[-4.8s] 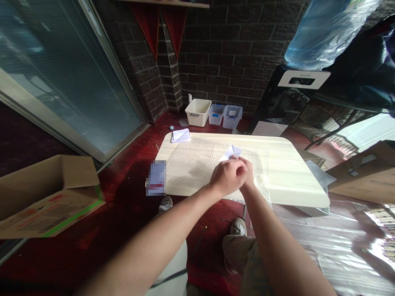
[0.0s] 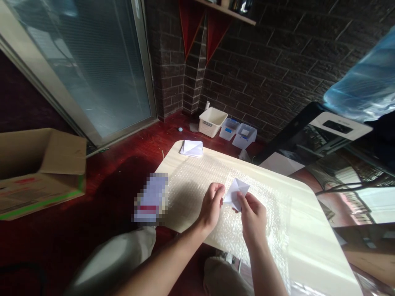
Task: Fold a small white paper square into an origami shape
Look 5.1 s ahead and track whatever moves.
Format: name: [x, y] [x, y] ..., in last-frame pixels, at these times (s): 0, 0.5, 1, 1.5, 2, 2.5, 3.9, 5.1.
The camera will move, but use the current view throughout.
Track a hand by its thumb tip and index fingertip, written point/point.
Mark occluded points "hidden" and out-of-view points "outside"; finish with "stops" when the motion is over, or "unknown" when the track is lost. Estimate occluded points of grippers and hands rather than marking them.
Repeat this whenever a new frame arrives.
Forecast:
small folded white paper: [236, 193] [222, 194] [227, 202] [226, 194] [220, 192] stops
left hand: [221, 185]/[224, 190] [221, 194]/[221, 199] [226, 197]/[223, 206] [223, 190]/[224, 197] [222, 187]/[223, 194] [226, 191]/[228, 195] [224, 192]/[218, 187] [223, 187]/[222, 189]
right hand: [238, 191]/[235, 194] [222, 194]/[222, 202] [231, 193]/[228, 204] [228, 186]/[223, 195] [226, 183]/[222, 196] [229, 187]/[229, 200] [225, 195]/[226, 196] [229, 191]/[233, 193]

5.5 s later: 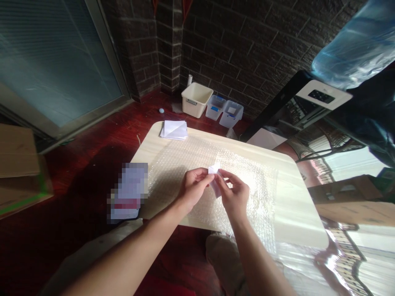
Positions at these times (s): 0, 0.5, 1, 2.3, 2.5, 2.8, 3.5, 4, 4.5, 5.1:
left hand: [216, 175]/[217, 176] [216, 177]/[219, 182] [215, 173]/[216, 179] [216, 174]/[214, 175] [215, 175]/[214, 174] [218, 179]/[214, 171] [215, 178]/[212, 175] [214, 177]/[206, 170] [210, 170]/[214, 173] [214, 171]/[213, 173]
right hand: [216, 175]/[218, 172] [214, 177]/[218, 175] [213, 178]/[214, 173] [219, 175]/[218, 177] [224, 173]/[219, 178] [215, 178]/[212, 173] [213, 179]/[213, 180] [214, 178]/[214, 179] [214, 177]/[215, 174] [213, 178]/[217, 172]

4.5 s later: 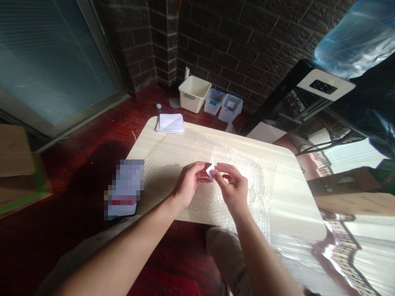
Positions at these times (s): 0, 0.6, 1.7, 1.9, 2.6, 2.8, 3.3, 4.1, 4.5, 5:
small folded white paper: [210, 171] [214, 171] [207, 174] [206, 174] [211, 172] [212, 176] [212, 177] [212, 180] [212, 179] [209, 174]
left hand: [207, 165]/[211, 167] [212, 166]/[211, 168] [207, 165]/[206, 166] [203, 164]/[205, 161] [208, 169]/[204, 162] [212, 170]/[208, 164] [212, 174]/[210, 167] [211, 176]/[207, 165] [211, 175]/[207, 164] [210, 169]/[206, 164]
right hand: [212, 171]/[213, 169] [211, 173]/[215, 167] [211, 176]/[207, 170] [208, 179]/[204, 169] [216, 172]/[217, 165] [218, 170]/[218, 167] [215, 173]/[217, 174] [213, 175]/[214, 175] [215, 173]/[217, 175] [211, 175]/[213, 173]

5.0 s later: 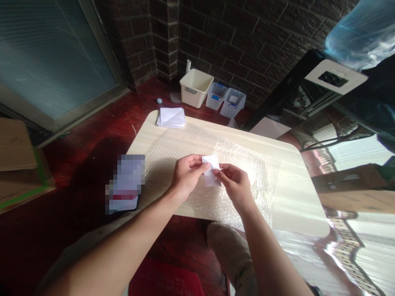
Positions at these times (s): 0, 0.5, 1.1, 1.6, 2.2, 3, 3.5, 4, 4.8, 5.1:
small folded white paper: [211, 169] [217, 161] [214, 170] [211, 169] [205, 168] [204, 166] [207, 166] stops
left hand: [212, 165]/[208, 160] [216, 166]/[213, 163] [214, 163]/[214, 170] [211, 165]/[210, 171] [202, 163]/[201, 171] [200, 162]/[201, 168] [208, 163]/[205, 169] [207, 163]/[204, 168] [206, 169]/[205, 169] [206, 168]/[203, 163]
right hand: [213, 170]/[215, 168] [219, 168]/[218, 169] [221, 166]/[219, 172] [217, 165]/[215, 172] [213, 166]/[211, 177] [208, 162]/[206, 170] [213, 164]/[210, 173] [214, 166]/[211, 172] [206, 168]/[205, 164] [213, 163]/[207, 175]

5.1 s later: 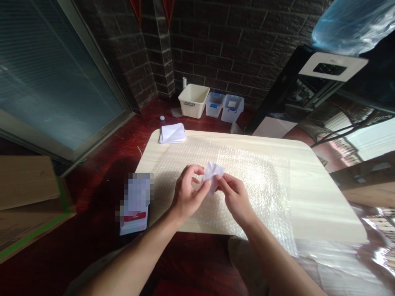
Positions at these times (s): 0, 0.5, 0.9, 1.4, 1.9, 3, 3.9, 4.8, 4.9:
small folded white paper: [212, 176] [211, 180] [210, 179] [209, 184] [213, 183] [209, 182] stops
left hand: [209, 180]/[206, 175] [212, 179]/[210, 182] [212, 179]/[213, 185] [211, 176]/[212, 183] [212, 177]/[213, 184] [206, 179]/[205, 188] [208, 178]/[211, 185] [207, 178]/[208, 175] [208, 178]/[206, 172]
right hand: [215, 174]/[211, 187] [214, 178]/[220, 179] [212, 179]/[213, 176] [209, 184]/[207, 180] [209, 184]/[207, 179] [206, 185]/[204, 180] [207, 184]/[203, 182] [208, 183]/[211, 174] [210, 181]/[213, 171]

